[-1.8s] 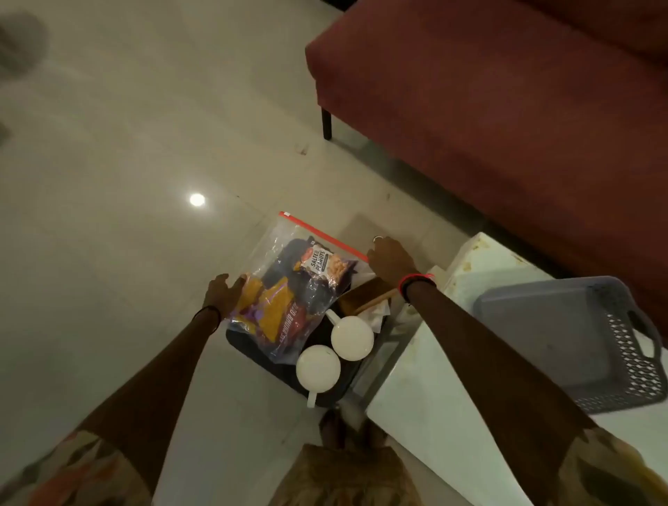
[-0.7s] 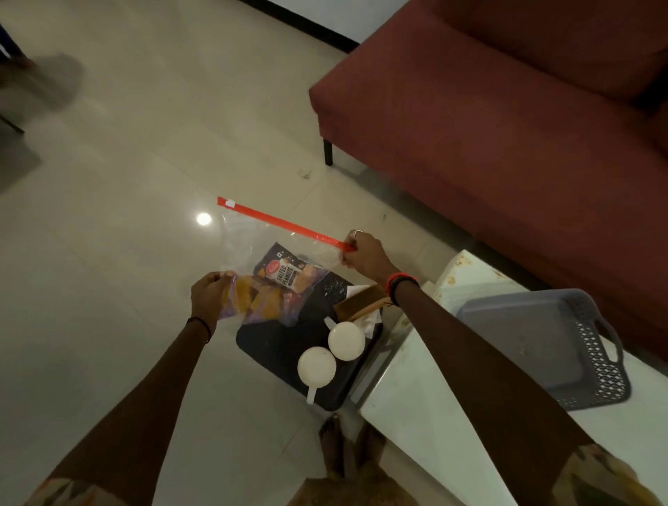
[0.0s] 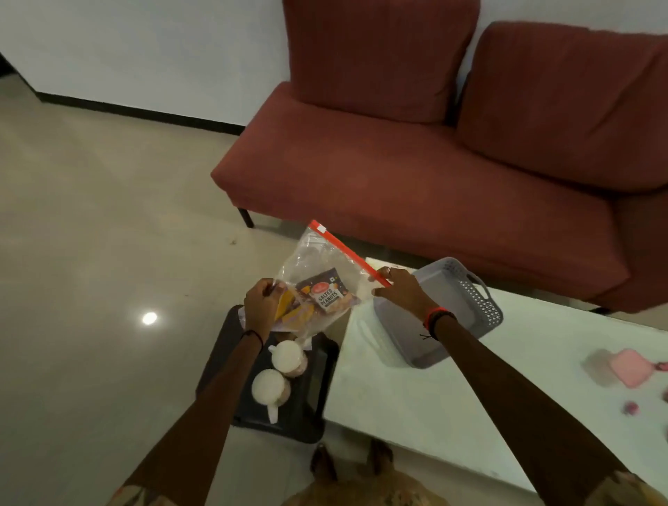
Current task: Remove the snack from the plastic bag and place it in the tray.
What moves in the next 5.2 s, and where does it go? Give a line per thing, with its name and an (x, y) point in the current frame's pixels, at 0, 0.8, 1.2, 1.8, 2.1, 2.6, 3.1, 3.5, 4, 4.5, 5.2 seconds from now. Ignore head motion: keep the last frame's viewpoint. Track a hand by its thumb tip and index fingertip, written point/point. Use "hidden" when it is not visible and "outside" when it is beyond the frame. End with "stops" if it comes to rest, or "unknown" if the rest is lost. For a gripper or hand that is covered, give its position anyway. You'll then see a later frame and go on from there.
clear zip bag with red seal: (318, 282) (466, 310) (477, 309) (473, 317) (472, 314) (461, 297) (471, 299) (475, 306) (480, 323) (468, 312) (437, 296)
dark salted peanuts packet: (327, 291) (495, 316) (508, 318) (502, 327) (501, 329) (479, 309) (497, 314) (504, 325) (508, 336) (472, 318) hidden
left hand: (281, 286)/(280, 290) (425, 299)/(416, 283) (466, 280)/(467, 275) (468, 278)/(471, 279) (466, 270)/(467, 273) (441, 238)/(440, 241) (461, 243)/(463, 247) (467, 254)/(468, 255) (463, 282)/(435, 291) (446, 286)/(438, 303) (423, 270)/(425, 276)
right hand: (374, 292)/(373, 280) (497, 291)/(490, 287) (507, 293)/(499, 287) (488, 279)/(483, 274) (489, 281)/(490, 259) (528, 331)/(528, 312) (524, 304)/(512, 296) (512, 294)/(502, 287) (490, 287)/(487, 290) (499, 284)/(498, 288) (417, 297)/(426, 291)

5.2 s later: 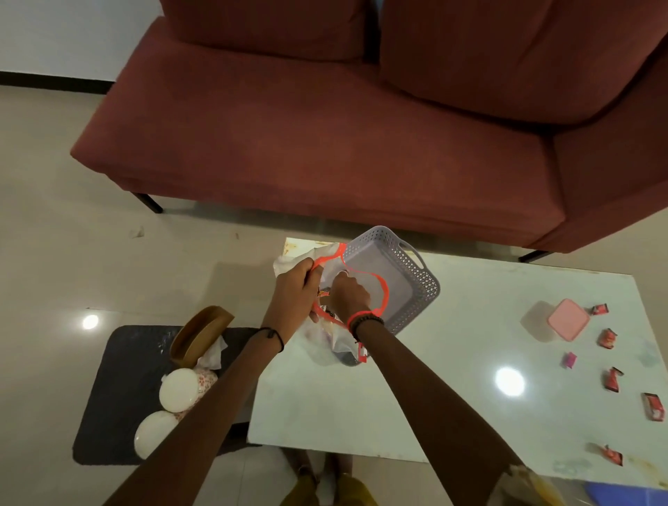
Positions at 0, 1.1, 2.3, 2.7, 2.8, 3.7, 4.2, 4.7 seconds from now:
clear zip bag with red seal: (339, 297) (328, 248) (358, 282) (381, 301) (383, 308) (335, 266) (327, 238) (325, 237)
yellow and maroon snack packet: hidden (316, 243) (353, 267) (365, 278) (365, 283) (381, 227) (397, 236) (383, 245)
yellow and maroon snack packet: hidden hidden hidden hidden hidden (334, 268) (317, 242) (324, 245)
left hand: (319, 265)/(322, 272) (302, 206)/(305, 228) (337, 241)/(342, 256) (360, 261)/(360, 261) (363, 263)/(364, 261) (324, 201)/(322, 223) (311, 187)/(307, 213) (304, 192)/(303, 216)
right hand: (325, 293)/(339, 282) (436, 280)/(445, 275) (371, 263)/(360, 266) (346, 289)/(346, 290) (349, 292)/(350, 296) (407, 241)/(418, 247) (417, 247)/(416, 243) (403, 249)/(401, 250)

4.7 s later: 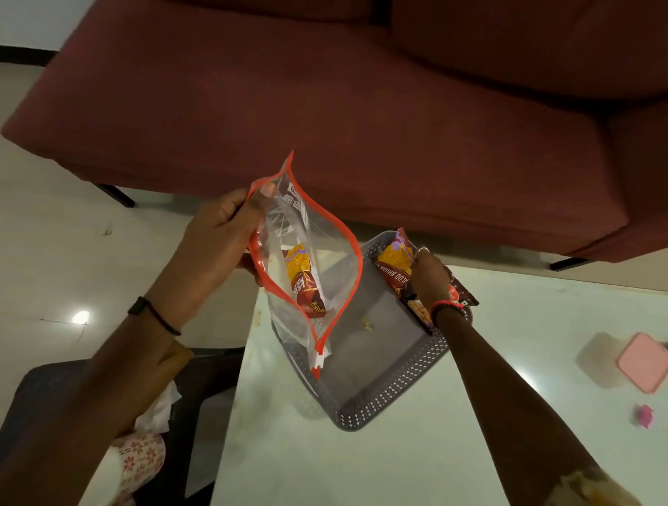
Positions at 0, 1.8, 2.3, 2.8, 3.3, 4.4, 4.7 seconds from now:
clear zip bag with red seal: (306, 266) (427, 435) (366, 366) (343, 330) (328, 305) (326, 332) (352, 372)
yellow and maroon snack packet: (304, 280) (380, 368) (391, 322) (495, 246) (418, 308) (412, 313) (417, 310)
left hand: (270, 186)/(267, 229) (409, 337)/(401, 336) (331, 273)/(326, 298) (313, 250)/(301, 290) (295, 229)/(289, 257) (310, 273)/(307, 299) (331, 307)/(345, 302)
right hand: (422, 264)/(419, 264) (398, 377)/(398, 360) (471, 370)/(459, 336) (525, 282)/(540, 281) (440, 321)/(437, 310) (425, 317)/(427, 297) (352, 410)/(391, 301)

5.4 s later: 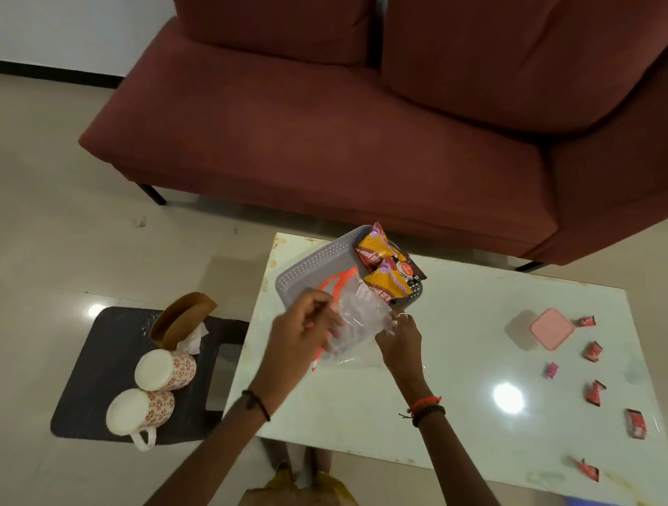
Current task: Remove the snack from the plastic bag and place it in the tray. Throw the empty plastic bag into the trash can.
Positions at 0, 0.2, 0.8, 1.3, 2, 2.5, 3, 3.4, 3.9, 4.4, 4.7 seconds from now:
clear zip bag with red seal: (350, 313) (341, 318) (352, 387) (355, 449) (533, 492) outside outside outside outside stops
left hand: (344, 316)/(345, 306) (378, 373)/(358, 319) (355, 400)/(352, 392) (357, 466)/(342, 419) (579, 481)/(553, 440) outside outside outside outside (521, 408)/(511, 399) (350, 414)/(347, 402)
right hand: (381, 336)/(385, 322) (374, 338)/(381, 319) (362, 375)/(364, 348) (350, 503)/(349, 442) outside outside outside outside outside (591, 446)/(586, 423) (438, 432)/(433, 407)

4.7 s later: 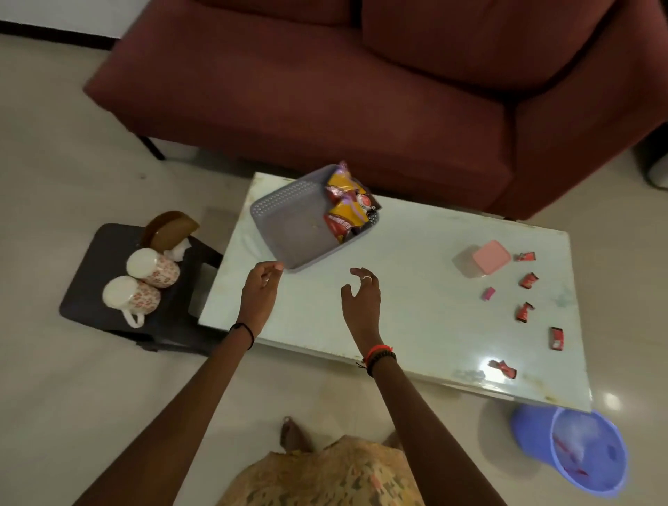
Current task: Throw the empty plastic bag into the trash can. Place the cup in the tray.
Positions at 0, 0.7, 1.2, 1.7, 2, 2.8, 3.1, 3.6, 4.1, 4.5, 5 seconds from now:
white floral mug: (130, 296) (129, 298) (146, 308) (150, 310) (148, 314) (233, 238) (259, 212) (282, 206) (298, 202) (307, 203) (302, 199)
white floral mug: (152, 268) (152, 268) (152, 270) (155, 277) (160, 282) (293, 226) (314, 228) (317, 234) (319, 229) (318, 230) (319, 224)
left hand: (280, 268)/(282, 266) (145, 283)/(115, 276) (147, 289)/(109, 279) (149, 291)/(110, 290) (145, 300)/(107, 298) (233, 235)/(210, 214) (262, 211)/(243, 187) (284, 211)/(273, 185) (302, 209)/(294, 183) (310, 212)/(301, 184) (307, 200)/(296, 176)
right hand: (349, 287)/(349, 272) (209, 258)/(211, 243) (163, 269)/(145, 245) (147, 275)/(130, 254) (149, 283)/(134, 258) (291, 237)/(282, 208) (317, 233)/(301, 216) (322, 227)/(303, 222) (313, 236)/(326, 206) (308, 236)/(324, 222) (311, 233)/(325, 218)

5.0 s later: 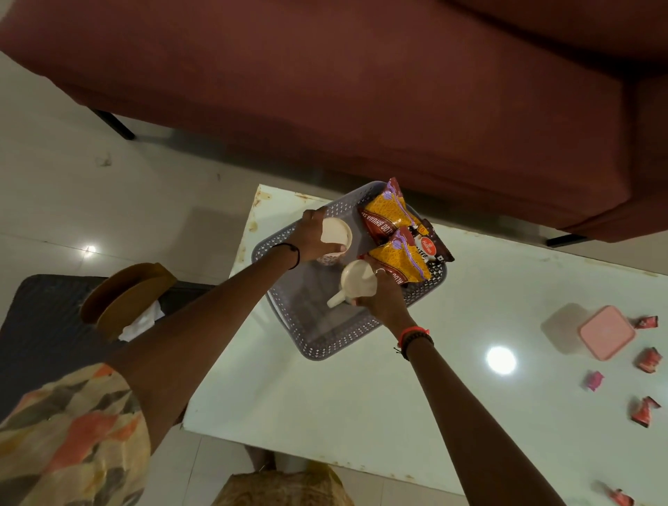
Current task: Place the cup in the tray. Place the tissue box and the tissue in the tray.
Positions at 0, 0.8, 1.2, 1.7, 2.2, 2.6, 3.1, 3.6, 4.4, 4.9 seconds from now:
wooden tissue holder: (127, 297) (132, 289) (128, 297) (127, 287) (250, 267) (295, 286) (296, 294) (298, 295) (292, 293) (292, 293)
white paper tissues: (142, 321) (142, 321) (142, 321) (142, 321) (142, 321) (142, 321) (142, 321) (142, 321) (142, 321) (131, 309)
left hand: (343, 247)/(325, 204) (131, 306)/(90, 268) (113, 329)/(94, 300) (97, 312)/(92, 279) (216, 265)/(232, 238) (266, 270)/(293, 256) (274, 274)/(293, 264) (278, 269)/(299, 254) (75, 310)/(88, 295) (123, 311)/(121, 321)
right hand: (351, 303)/(368, 272) (181, 290)/(176, 253) (140, 284)/(120, 266) (146, 287)/(141, 264) (263, 298)/(276, 273) (296, 317)/(314, 305) (303, 319)/(314, 311) (306, 318)/(319, 307) (210, 294)/(205, 294) (130, 310)/(153, 300)

